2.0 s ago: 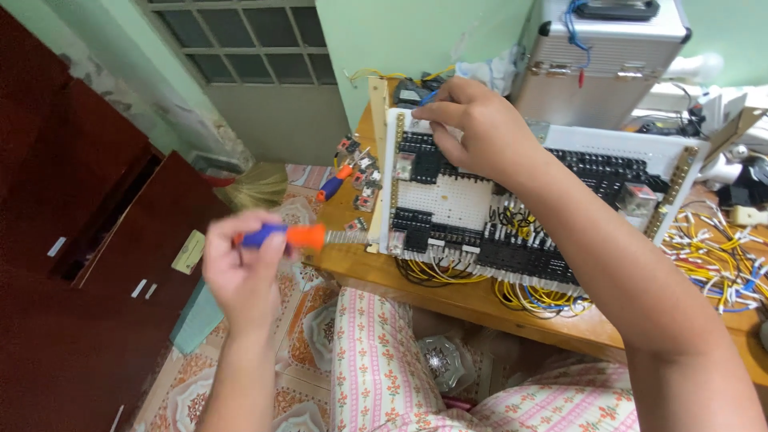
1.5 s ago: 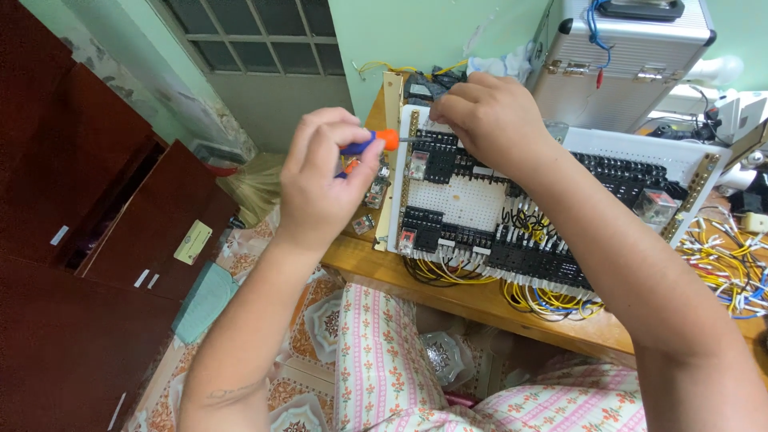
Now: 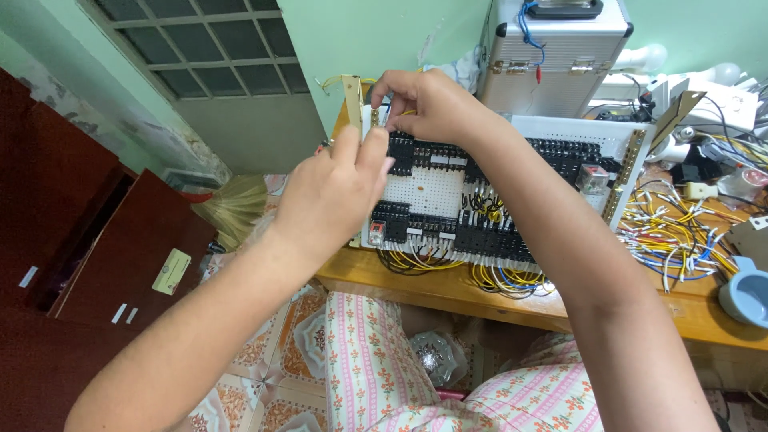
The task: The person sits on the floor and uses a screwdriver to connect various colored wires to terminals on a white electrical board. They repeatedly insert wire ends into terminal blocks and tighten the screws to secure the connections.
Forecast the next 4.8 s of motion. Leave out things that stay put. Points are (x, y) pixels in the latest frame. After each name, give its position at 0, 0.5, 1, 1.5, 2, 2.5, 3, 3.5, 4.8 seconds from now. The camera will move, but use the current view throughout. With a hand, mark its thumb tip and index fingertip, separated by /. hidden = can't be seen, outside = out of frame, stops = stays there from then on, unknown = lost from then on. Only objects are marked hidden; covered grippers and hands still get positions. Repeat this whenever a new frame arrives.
orange and blue screwdriver: hidden (367, 153) (364, 145) (360, 141) (364, 141) (365, 137) (367, 135) (371, 141) (363, 146)
long blue wire: (446, 87) (439, 86) (431, 84) (428, 84) (424, 84) (419, 84) (432, 87) stops
short yellow wire: hidden hidden hidden hidden hidden hidden (437, 197) (455, 129) (394, 85)
left hand: (391, 165)/(369, 151) (374, 167)/(362, 119) (359, 168)/(353, 105) (360, 160)/(342, 95) (357, 162)/(349, 91) (351, 154)/(345, 81) (355, 158)/(356, 106) (366, 150)/(359, 131) (361, 163)/(353, 141)
right hand: (396, 123)/(374, 109) (388, 118)/(373, 120) (386, 122)/(381, 119) (398, 119)/(387, 123) (404, 113)/(381, 122) (411, 89)/(403, 69) (427, 162)/(425, 145) (437, 160)/(437, 141) (382, 117)/(387, 111)

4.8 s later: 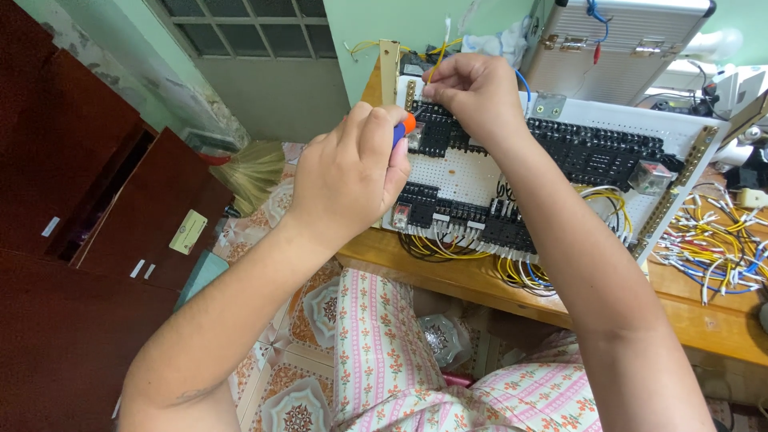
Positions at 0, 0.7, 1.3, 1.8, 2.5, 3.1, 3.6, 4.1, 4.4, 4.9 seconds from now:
short yellow wire: (440, 55) (438, 54) (444, 48) (439, 53) (443, 53) (434, 52) (425, 62) (422, 59) stops
left hand: (403, 143)/(397, 117) (400, 143)/(395, 115) (402, 144)/(398, 116) (403, 144)/(403, 116) (427, 140)/(409, 109) (414, 139)/(409, 103) (407, 140)/(409, 104) (404, 130)/(422, 88) (405, 123)/(412, 69) (406, 124)/(418, 76)
right hand: (423, 91)/(429, 85) (430, 84)/(430, 82) (436, 81)/(433, 82) (432, 83)/(431, 84) (435, 81)/(430, 79) (431, 82)/(427, 79) (429, 90)/(425, 85) stops

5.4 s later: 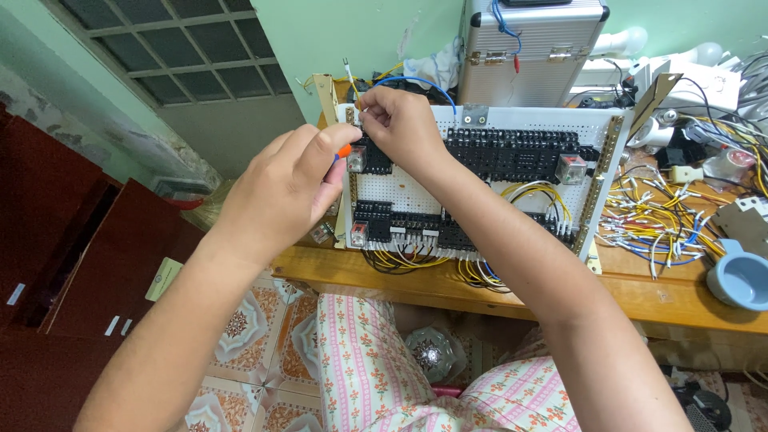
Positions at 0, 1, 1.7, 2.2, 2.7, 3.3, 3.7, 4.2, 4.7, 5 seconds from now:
orange and blue screwdriver: (343, 151) (316, 162) (327, 153) (320, 165) (326, 160) (333, 154) (333, 157) (336, 158) (340, 159) (329, 158)
short blue wire: hidden hidden hidden hidden hidden hidden (685, 228) (671, 207) (720, 136) hidden
left hand: (339, 164)/(352, 135) (319, 176)/(306, 162) (323, 175)/(325, 144) (296, 173)/(280, 145) unknown
right hand: (366, 117)/(359, 113) (363, 113)/(359, 104) (715, 227)/(702, 211) (766, 306)/(766, 301) (647, 248)/(651, 235) (634, 244)/(640, 239) (706, 212)/(708, 211) (679, 196)/(679, 198) (727, 133)/(724, 125) (486, 131)/(478, 128)

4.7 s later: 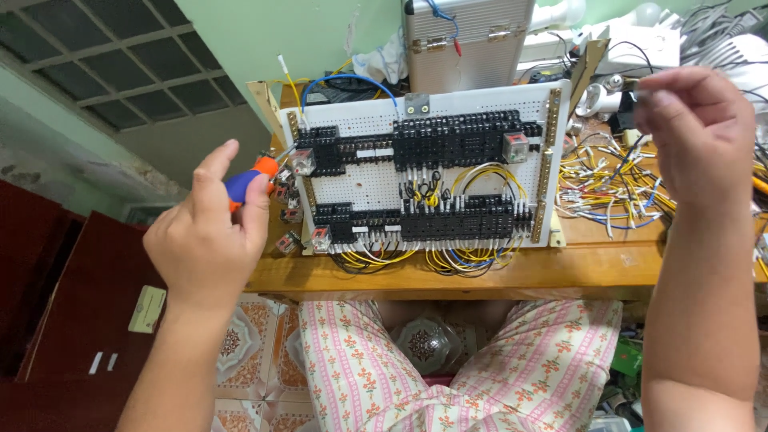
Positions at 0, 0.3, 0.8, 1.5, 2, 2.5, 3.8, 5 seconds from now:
orange and blue screwdriver: (265, 169) (254, 170) (236, 178) (235, 174) (237, 176) (236, 174) (234, 323) (239, 189)
left hand: (256, 177)/(223, 141) (247, 182)/(210, 142) (241, 201)/(205, 158) (246, 190)/(207, 155) (249, 192)/(211, 157) (245, 190)/(211, 153) (183, 351)/(193, 328) (235, 223)/(214, 198)
right hand: (646, 95)/(642, 87) (407, 122)/(399, 120) (306, 110)/(286, 122) (289, 109)/(277, 128) (293, 103)/(275, 129) (300, 106)/(282, 130) (296, 117)/(282, 138) (306, 115)/(289, 134)

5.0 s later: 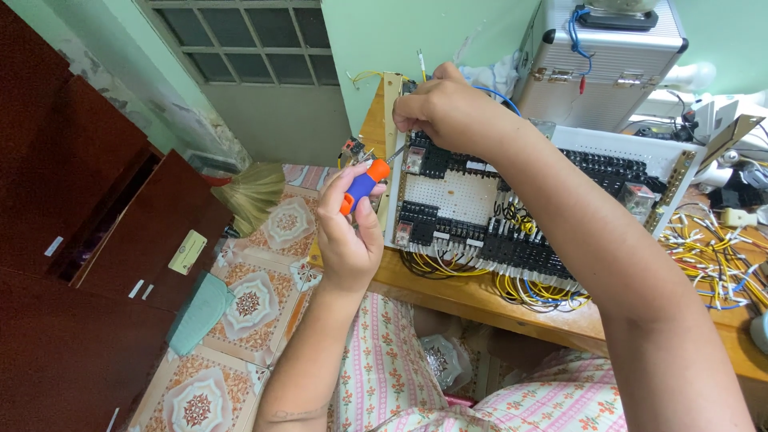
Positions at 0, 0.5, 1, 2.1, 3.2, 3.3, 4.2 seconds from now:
orange and blue screwdriver: (378, 172) (402, 161) (392, 162) (371, 174) (308, 287) (307, 286) (311, 292)
short blue wire: hidden hidden hidden hidden (452, 102) (453, 106) (401, 56)
left hand: (365, 202)/(353, 174) (395, 191)/(390, 148) (395, 185)/(366, 148) (356, 199)/(343, 169) (273, 311)/(285, 302) (272, 311)/(283, 302) (276, 315)/(288, 307)
right hand: (429, 116)/(410, 130) (427, 115)/(411, 130) (435, 115)/(410, 127) (432, 112)/(417, 129) (487, 98)/(487, 93) (495, 108)/(492, 102) (419, 35)/(410, 31)

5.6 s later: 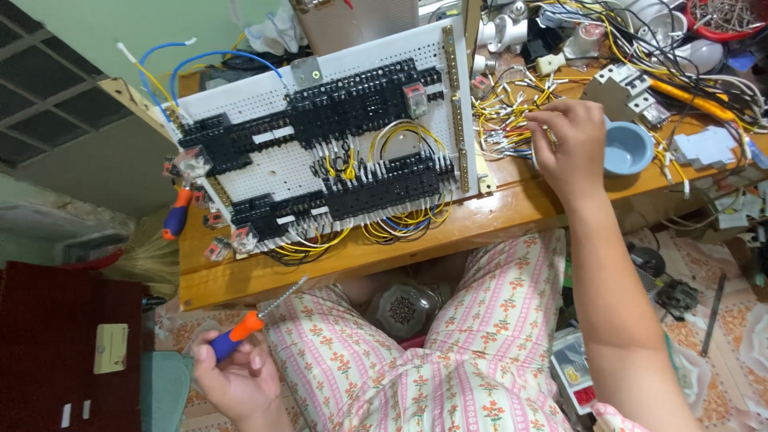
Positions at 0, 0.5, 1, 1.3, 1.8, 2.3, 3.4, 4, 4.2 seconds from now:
orange and blue screwdriver: (247, 326) (255, 327) (250, 330) (265, 339) (335, 349) (298, 341) (323, 346) (332, 340) (322, 315)
curved yellow wire with white ends: hidden hidden (532, 85) (552, 47) (527, 88) hidden (379, 338) (403, 284) (397, 267)
left hand: (205, 347)/(220, 339) (219, 347)/(228, 342) (215, 354)/(226, 346) (224, 358)/(239, 348) (300, 343)/(316, 332) (310, 332)/(318, 325) (343, 342)/(342, 351) (348, 323)/(353, 328) (342, 302)/(348, 306)
right hand: (534, 121)/(529, 116) (534, 110)/(528, 109) (539, 84)/(537, 84) (564, 63)/(571, 56) (523, 91)/(519, 82) (466, 159)/(468, 155) (494, 236)/(489, 244) (364, 326)/(357, 318) (350, 299)/(344, 293)

